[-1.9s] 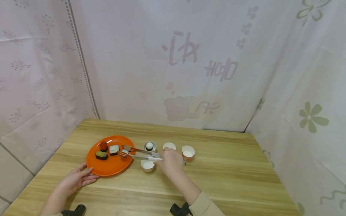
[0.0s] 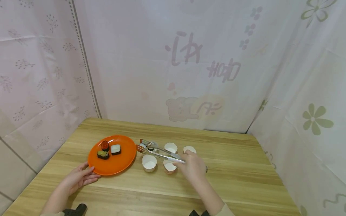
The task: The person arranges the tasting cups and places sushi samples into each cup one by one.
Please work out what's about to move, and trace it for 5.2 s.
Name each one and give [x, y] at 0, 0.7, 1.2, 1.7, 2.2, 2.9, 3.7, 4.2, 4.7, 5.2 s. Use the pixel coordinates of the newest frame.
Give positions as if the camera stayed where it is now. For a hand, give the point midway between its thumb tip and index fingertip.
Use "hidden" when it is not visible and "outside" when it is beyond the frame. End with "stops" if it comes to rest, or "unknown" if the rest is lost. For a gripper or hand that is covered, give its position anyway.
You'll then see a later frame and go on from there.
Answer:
metal tongs with white handles: [168, 155] [175, 154] [182, 154] [189, 154] [192, 157] [196, 159] [197, 159] [197, 159] [195, 158] [193, 158]
small sushi with pale green top: [142, 146] [149, 144] [156, 142] [163, 142] [168, 144] [171, 146] [168, 149] stops
right hand: [181, 161] [189, 159] [196, 160] [202, 161] [206, 163] [209, 165] [211, 166] [210, 166] [209, 165] [207, 164]

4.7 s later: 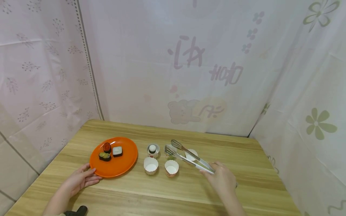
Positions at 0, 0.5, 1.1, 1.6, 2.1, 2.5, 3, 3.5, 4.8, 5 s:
metal tongs with white handles: [197, 161] [195, 161] [189, 157] [184, 156] [177, 156] [172, 156] [165, 157] [160, 156] [149, 158] [148, 157]
right hand: [210, 168] [208, 167] [203, 163] [197, 162] [190, 160] [186, 160] [178, 160] [172, 159] [162, 161] [161, 160]

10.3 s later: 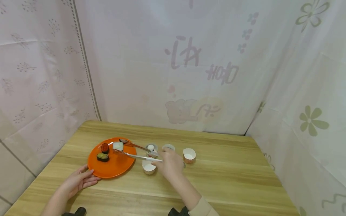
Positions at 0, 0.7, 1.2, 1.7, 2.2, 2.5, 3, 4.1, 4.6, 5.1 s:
metal tongs with white handles: [147, 155] [153, 156] [162, 156] [169, 156] [177, 156] [182, 158] [190, 160] [210, 166] [216, 168] [220, 171]
square white-topped sushi: [118, 146] [124, 147] [133, 144] [141, 144] [148, 143] [153, 144] [160, 144] [179, 145] [185, 146] [190, 149]
right hand: [160, 159] [166, 161] [175, 161] [183, 161] [189, 163] [195, 164] [202, 167] [222, 173] [227, 175] [231, 177]

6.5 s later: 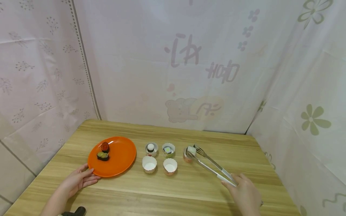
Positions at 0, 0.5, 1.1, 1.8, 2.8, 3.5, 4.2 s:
metal tongs with white handles: [220, 172] [220, 171] [220, 172] [219, 171] [211, 164] [197, 158] [180, 156]
right hand: [232, 179] [232, 179] [232, 180] [230, 177] [221, 169] [208, 163] [193, 161]

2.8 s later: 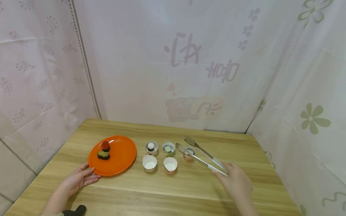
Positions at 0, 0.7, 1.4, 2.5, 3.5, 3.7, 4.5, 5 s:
metal tongs with white handles: [211, 163] [197, 157] [180, 155] [160, 159] [145, 160] [143, 160] [136, 160] [133, 161]
right hand: [221, 168] [208, 162] [193, 160] [173, 163] [159, 163] [157, 163] [150, 163] [147, 164]

